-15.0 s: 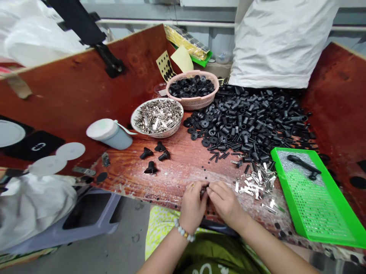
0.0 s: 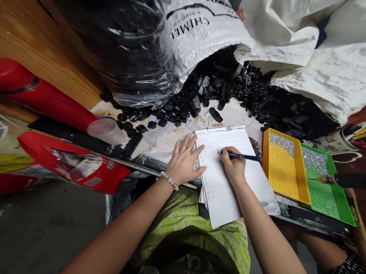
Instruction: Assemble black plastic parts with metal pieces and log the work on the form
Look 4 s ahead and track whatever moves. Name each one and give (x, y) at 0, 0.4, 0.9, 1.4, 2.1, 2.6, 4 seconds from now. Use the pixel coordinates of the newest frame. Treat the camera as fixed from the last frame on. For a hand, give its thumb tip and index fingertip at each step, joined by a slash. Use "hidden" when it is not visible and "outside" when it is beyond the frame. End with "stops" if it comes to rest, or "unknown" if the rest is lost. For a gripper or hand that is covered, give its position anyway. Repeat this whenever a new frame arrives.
blue ballpoint pen: (240, 156) (239, 156) (241, 156) (241, 156) (248, 156) stops
right hand: (224, 151)/(221, 154) (224, 152)/(221, 155) (225, 151)/(222, 154) (226, 151)/(223, 154) (233, 149)/(230, 148) (229, 150)/(226, 153) (230, 150)/(227, 153)

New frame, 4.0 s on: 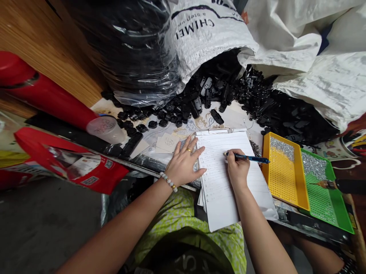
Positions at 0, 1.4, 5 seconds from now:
blue ballpoint pen: (247, 158) (248, 157) (271, 241)
left hand: (205, 169)/(205, 148) (204, 169)/(204, 148) (197, 192)/(186, 179)
right hand: (231, 153)/(228, 155) (232, 153)/(228, 156) (271, 232)/(265, 233)

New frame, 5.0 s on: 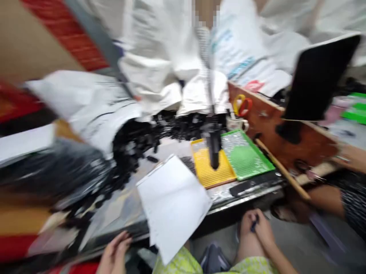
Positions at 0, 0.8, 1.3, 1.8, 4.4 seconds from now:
clipped stack of white paper forms: (173, 204) (171, 214) (172, 225) (146, 238) outside
blue ballpoint pen: (254, 224) (194, 248) (186, 237) (137, 257) (236, 223)
left hand: (131, 241)/(130, 235) (135, 247)/(148, 236) (131, 251)/(145, 237) (131, 245)/(145, 237) (141, 224)/(142, 209)
right hand: (248, 216)/(248, 220) (191, 235)/(192, 224) (181, 227)/(181, 215) (120, 265)/(120, 240) (222, 212)/(227, 200)

